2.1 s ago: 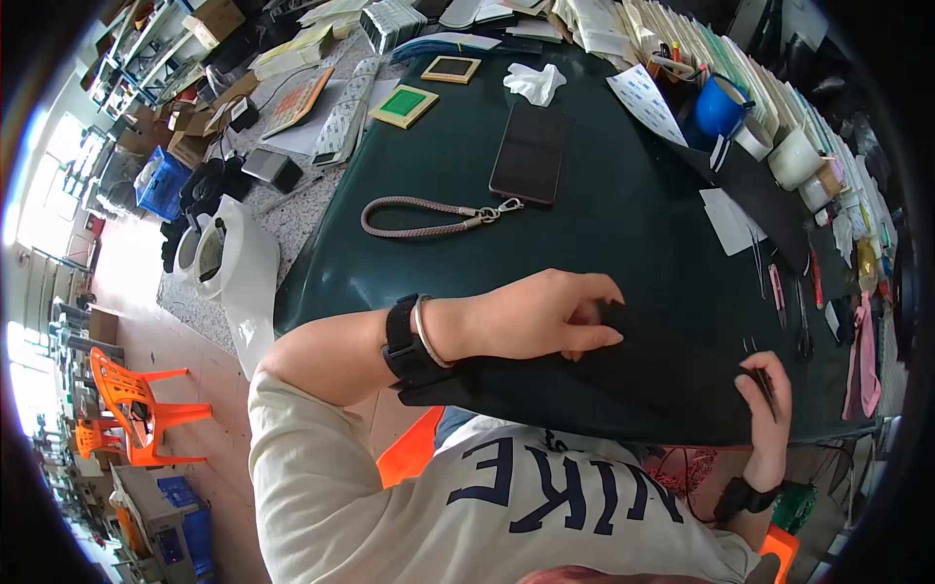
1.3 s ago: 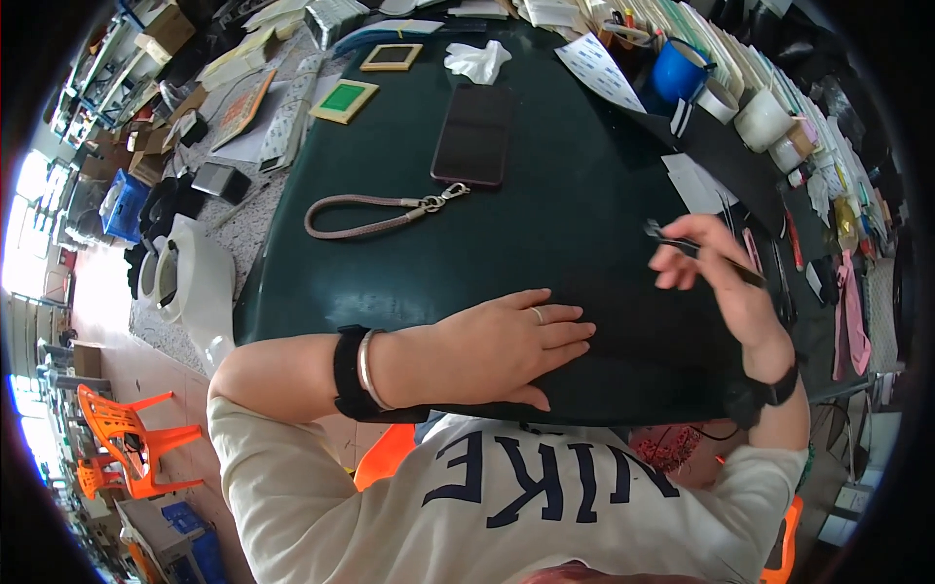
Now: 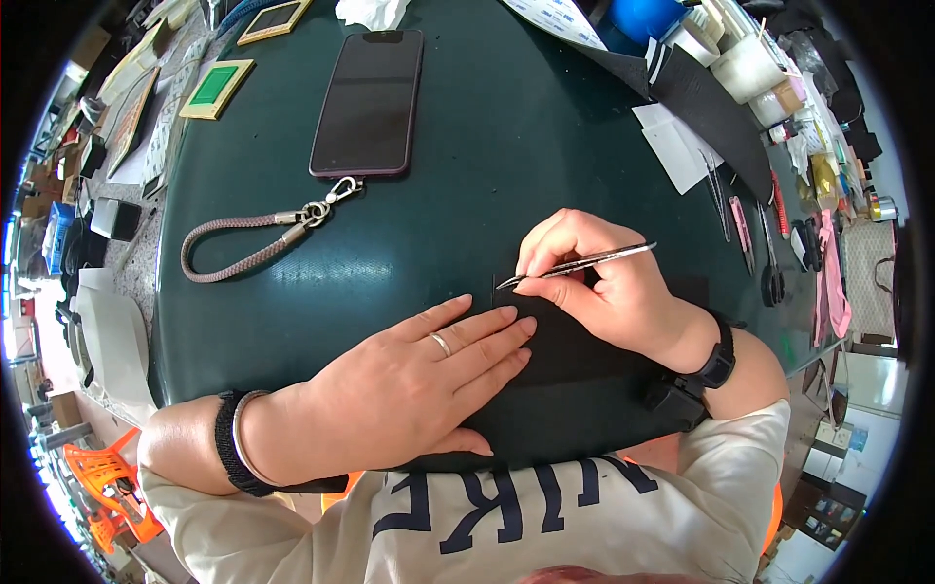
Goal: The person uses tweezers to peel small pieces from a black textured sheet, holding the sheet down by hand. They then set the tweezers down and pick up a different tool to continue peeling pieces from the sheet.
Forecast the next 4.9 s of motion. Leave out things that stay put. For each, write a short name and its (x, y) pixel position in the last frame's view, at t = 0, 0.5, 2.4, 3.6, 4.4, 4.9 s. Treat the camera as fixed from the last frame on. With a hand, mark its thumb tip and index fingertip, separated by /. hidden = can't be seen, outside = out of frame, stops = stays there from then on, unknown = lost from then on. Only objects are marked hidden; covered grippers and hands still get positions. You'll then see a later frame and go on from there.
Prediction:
black metal tweezers: (577, 264) (581, 244) (591, 249) (585, 256) (572, 275) (569, 277)
left hand: (480, 453)/(522, 353) (478, 451)/(520, 351) (468, 426)/(501, 335) (466, 442)/(508, 344) stops
right hand: (525, 288)/(543, 271) (530, 285)/(549, 266) (534, 294)/(557, 271) (530, 300)/(555, 279) (521, 307)/(543, 288) (518, 316)/(541, 295)

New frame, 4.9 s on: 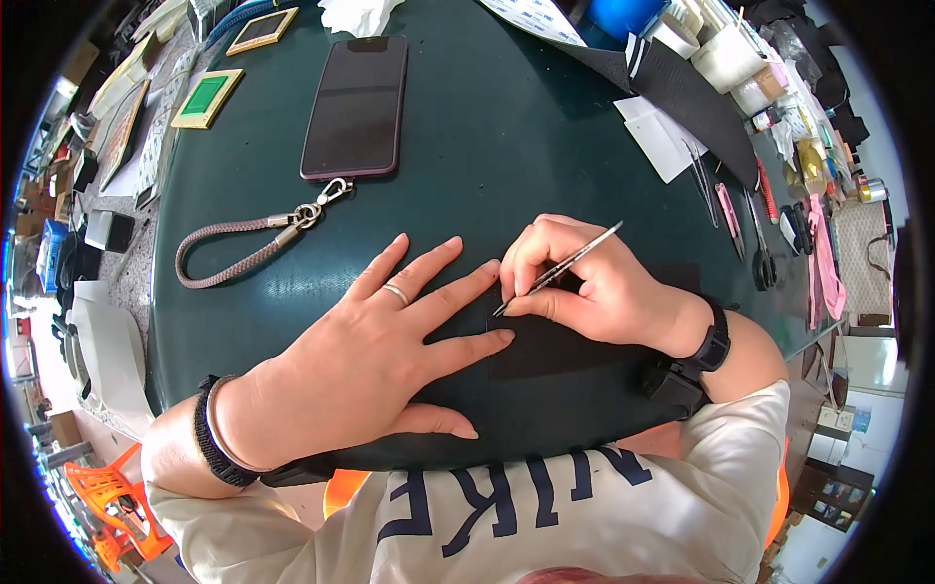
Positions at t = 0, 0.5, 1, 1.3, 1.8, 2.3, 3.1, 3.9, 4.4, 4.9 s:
black metal tweezers: (560, 269) (570, 249) (564, 275) (577, 253) (578, 263) (578, 255) (572, 260) (574, 261) (564, 283) (561, 272)
right hand: (511, 310)/(533, 287) (519, 308)/(539, 281) (514, 312)/(536, 290) (521, 309)/(542, 283) (525, 306)/(546, 283) (528, 303)/(550, 277) (526, 311)/(545, 285) (520, 320)/(539, 292) (512, 323)/(530, 300) (513, 327)/(531, 303)

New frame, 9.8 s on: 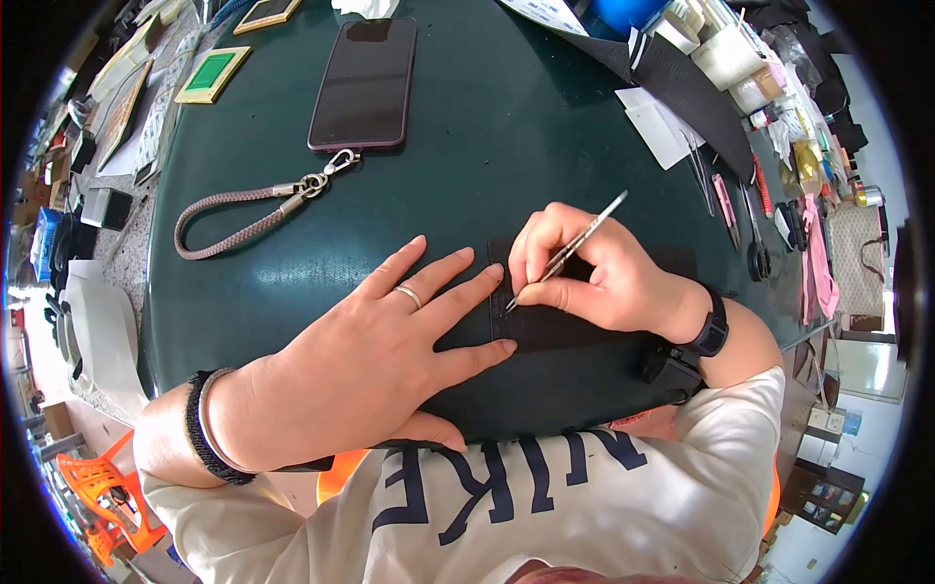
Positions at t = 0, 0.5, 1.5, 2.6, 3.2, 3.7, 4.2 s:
black metal tweezers: (567, 251) (560, 273) (563, 276) (564, 286) (571, 265) (585, 264) (589, 323)
right hand: (517, 308)/(537, 285) (511, 310)/(530, 289) (516, 312)/(535, 291) (517, 328)/(537, 306) (528, 332)/(548, 299) (525, 322)/(550, 291) (520, 320)/(525, 311)

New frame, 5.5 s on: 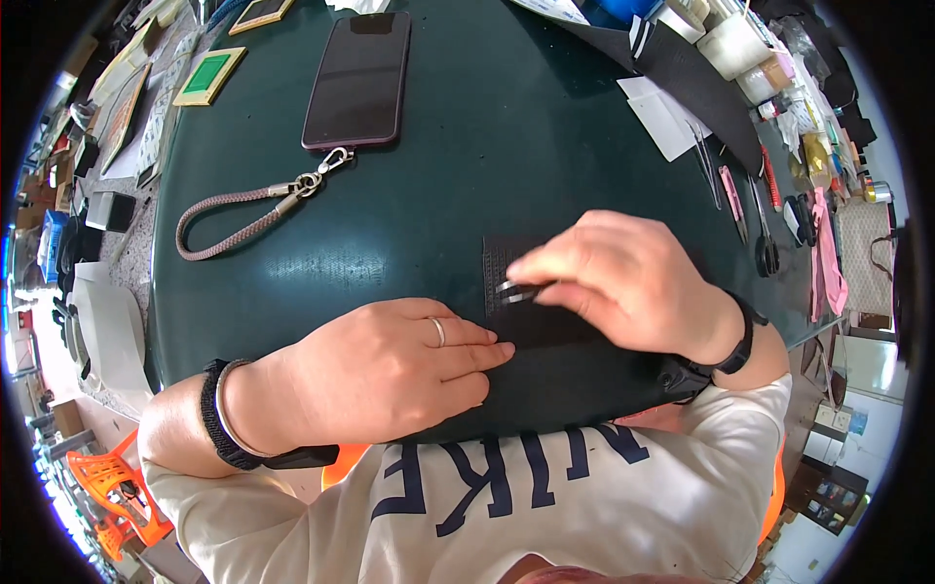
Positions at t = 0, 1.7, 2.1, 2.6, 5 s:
black metal tweezers: (562, 289) (598, 202) (614, 241) (649, 185) (575, 254)
black textured sheet: (587, 292) (588, 292) (596, 306) (579, 263) (575, 265)
left hand: (450, 396)/(463, 381) (458, 397)/(463, 383) (460, 401)/(462, 389) (465, 376)/(456, 361) (459, 360)/(452, 349)
right hand: (537, 297)/(514, 250) (593, 182)/(587, 170) (566, 271)/(580, 237) (576, 226)/(568, 190) (522, 288)/(544, 270)

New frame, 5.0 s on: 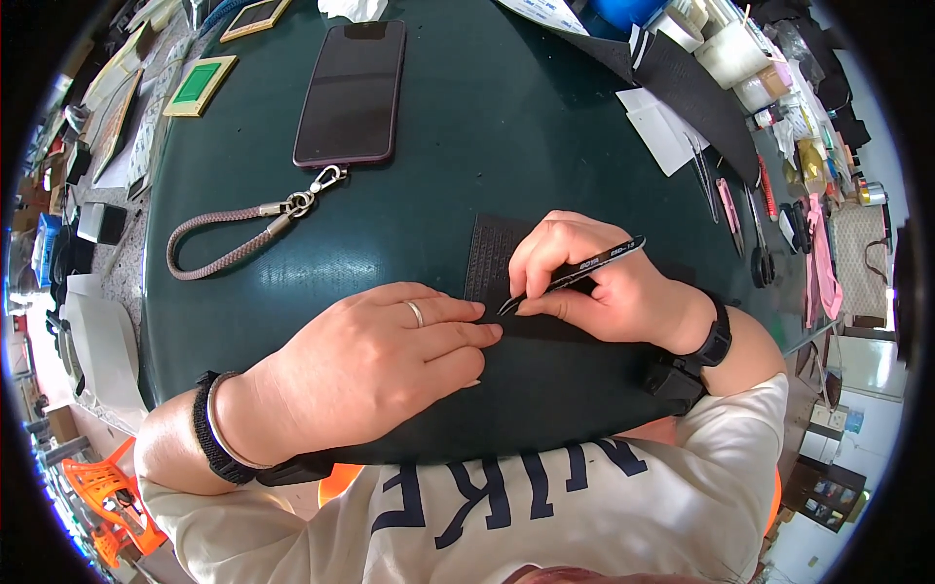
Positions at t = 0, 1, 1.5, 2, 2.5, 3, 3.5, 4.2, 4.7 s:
black metal tweezers: (573, 274) (582, 276) (580, 275) (582, 276) (588, 268) (584, 265) (586, 252) (589, 264) (591, 242)
left hand: (456, 381)/(449, 370) (459, 384)/(450, 369) (458, 382)/(469, 355) stops
right hand: (519, 308)/(542, 291) (528, 306)/(554, 291) (526, 310)/(548, 294) (531, 313)/(554, 295) (537, 307)/(561, 287) (536, 310)/(559, 290) (540, 306)/(565, 280) (538, 303)/(562, 285) (545, 293)/(568, 268)

